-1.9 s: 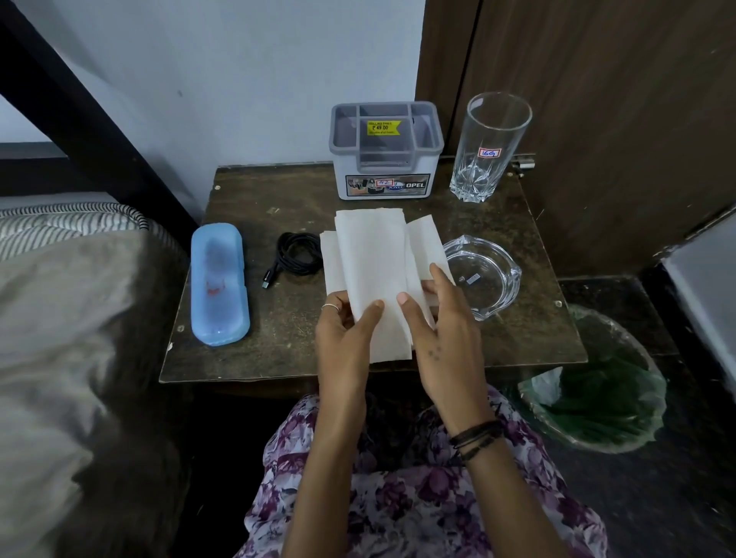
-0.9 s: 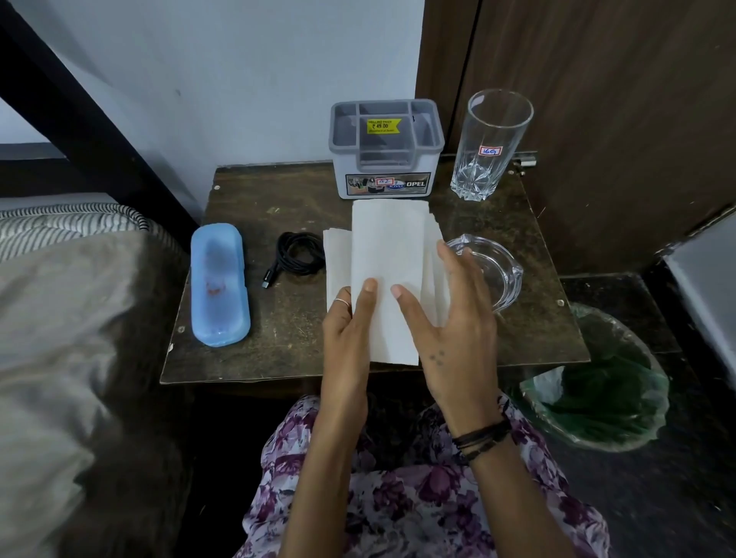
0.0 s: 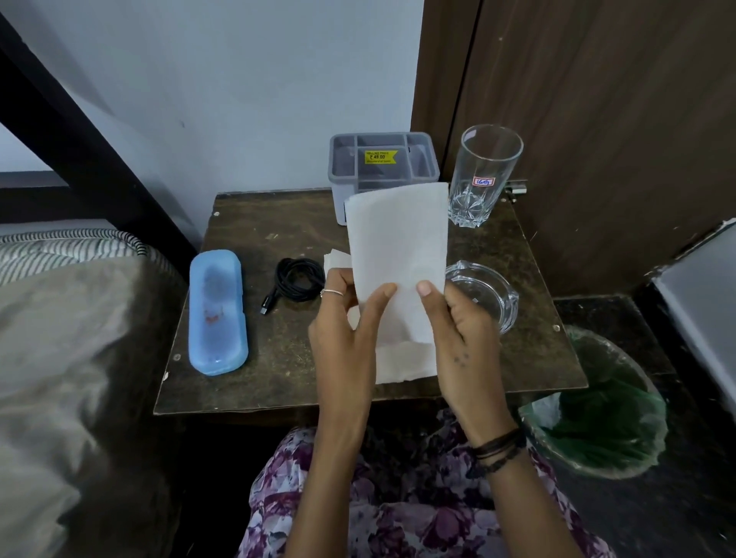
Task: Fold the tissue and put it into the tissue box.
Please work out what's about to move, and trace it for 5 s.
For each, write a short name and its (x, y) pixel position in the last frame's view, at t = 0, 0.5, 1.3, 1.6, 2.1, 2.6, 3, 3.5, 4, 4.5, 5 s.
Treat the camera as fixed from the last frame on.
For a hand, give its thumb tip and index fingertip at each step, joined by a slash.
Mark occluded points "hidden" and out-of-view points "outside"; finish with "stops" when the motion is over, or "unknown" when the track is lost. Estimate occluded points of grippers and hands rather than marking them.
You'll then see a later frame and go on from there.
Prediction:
single folded white tissue: (398, 262) (396, 277) (384, 74) (394, 90) (386, 107) (384, 129) (379, 131) (379, 129) (381, 136) stops
stack of white tissues: (400, 359) (400, 359) (400, 359) (400, 359) (400, 359) (400, 359) (400, 359) (400, 359) (400, 359) (391, 313) (414, 300)
left hand: (392, 280)/(385, 280) (389, 312)/(383, 306) (360, 136)/(359, 101) (369, 146)/(368, 116) (365, 139)/(356, 144) (356, 167)/(352, 167) (354, 169)/(351, 164) (356, 156)/(354, 158) (362, 165)/(341, 144) (344, 301)/(324, 291) (407, 305)/(424, 298)
right hand: (421, 286)/(420, 327) (419, 312)/(416, 278) (409, 132)/(402, 122) (407, 142)/(405, 131) (405, 147)/(410, 118) (412, 154)/(412, 111) (412, 147)/(410, 96) (401, 138)/(404, 145) (402, 159)/(406, 136) (439, 291)/(448, 281) (426, 285)/(444, 271)

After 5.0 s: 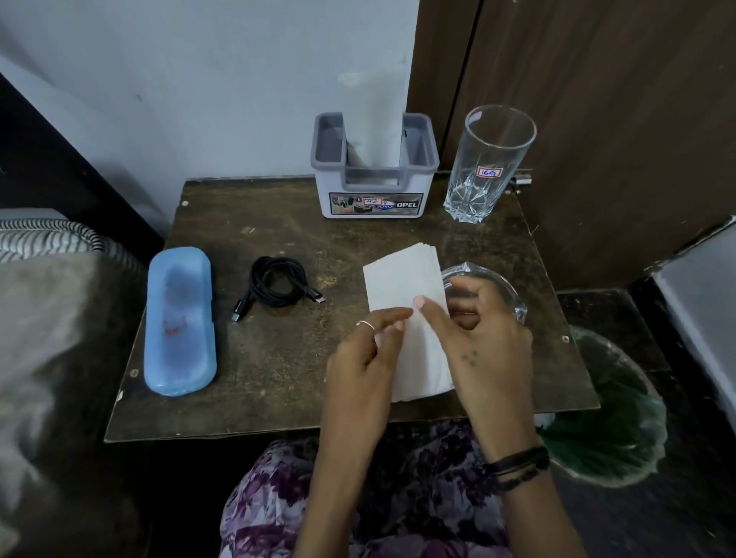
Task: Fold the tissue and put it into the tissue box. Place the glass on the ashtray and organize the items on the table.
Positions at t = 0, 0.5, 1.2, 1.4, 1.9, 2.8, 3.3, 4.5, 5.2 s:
stack of white tissues: (408, 316) (384, 288) (377, 290) (370, 287) (382, 211) (385, 106) (372, 115) (377, 128) (378, 130)
left hand: (399, 317)/(420, 310) (347, 305)/(347, 289) (348, 328)/(359, 285) (336, 331)/(350, 287) (351, 280)/(359, 233) (352, 169)/(345, 145) (353, 168)/(336, 168) (368, 176)/(340, 175) (401, 228)/(388, 184)
right hand: (422, 294)/(443, 277) (399, 302)/(395, 277) (392, 334)/(393, 311) (387, 331)/(385, 306) (398, 276)/(390, 238) (401, 157)/(404, 122) (395, 163)/(396, 123) (381, 169)/(405, 108) (398, 200)/(417, 129)

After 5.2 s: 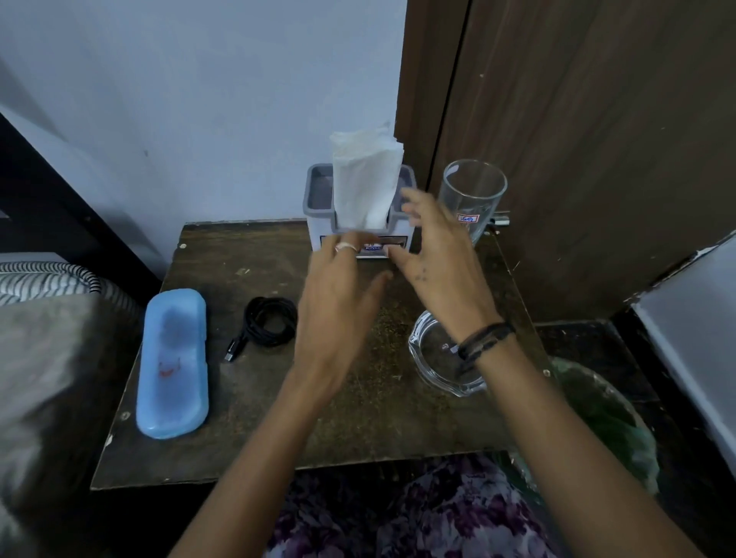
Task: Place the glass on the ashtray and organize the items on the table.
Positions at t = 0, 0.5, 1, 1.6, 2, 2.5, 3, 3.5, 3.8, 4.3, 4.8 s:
tall clear drinking glass: (470, 200) (466, 208) (492, 201) (487, 311) (486, 321) (472, 321) (464, 306) (470, 248) (465, 218) (461, 201) (457, 198)
clear glass ashtray: (446, 354) (446, 354) (446, 354) (446, 354) (446, 354) (446, 354) (464, 343) (464, 280) (461, 251) (453, 235) (451, 230)
left hand: (387, 270)/(374, 230) (477, 237)/(440, 197) (505, 230)/(472, 179) (480, 356)/(459, 280) (473, 363)/(458, 290) (478, 384)/(436, 338) (466, 373)/(426, 322) (463, 307)/(429, 263) (456, 271)/(429, 231) (452, 252)/(426, 214) (452, 260)/(424, 221)
right hand: (384, 244)/(399, 182) (457, 245)/(510, 207) (468, 234)/(499, 192) (465, 354)/(487, 284) (463, 367)/(485, 292) (471, 371)/(497, 295) (477, 367)/(497, 318) (475, 301)/(500, 268) (468, 268)/(496, 241) (459, 250)/(483, 224) (455, 240)/(480, 217)

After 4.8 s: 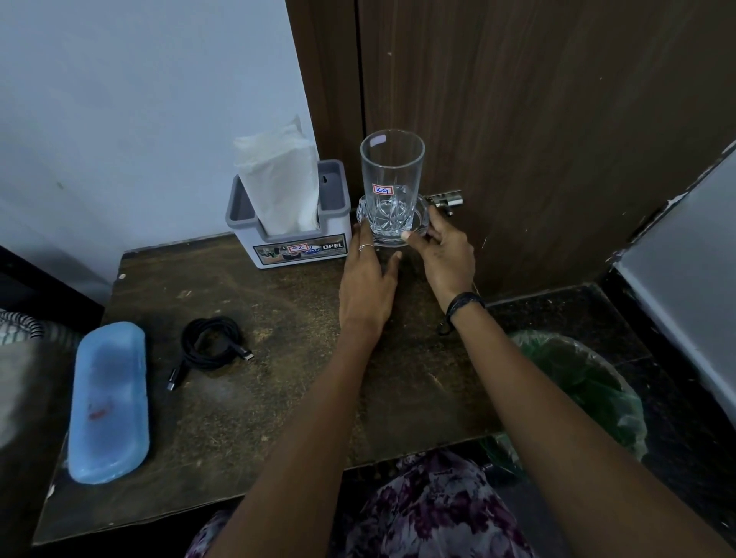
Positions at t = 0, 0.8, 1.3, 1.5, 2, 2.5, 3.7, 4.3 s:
coiled black cable: (210, 344) (210, 344) (210, 344) (210, 344) (210, 344) (208, 337) (201, 258) (201, 258)
blue plastic case: (109, 402) (109, 402) (109, 402) (109, 402) (109, 402) (109, 402) (109, 402) (124, 340)
left hand: (397, 250)/(363, 214) (301, 279)/(231, 266) (295, 272)/(256, 246) (294, 270)/(257, 244) (318, 332)/(323, 301) (209, 371)/(194, 337) (181, 362)/(190, 316) (151, 364)/(95, 342)
right hand: (398, 229)/(424, 201) (338, 271)/(363, 236) (336, 270)/(360, 231) (336, 270)/(361, 231) (336, 284)/(344, 260) (226, 357)/(223, 330) (194, 353)/(188, 296) (128, 394)/(135, 323)

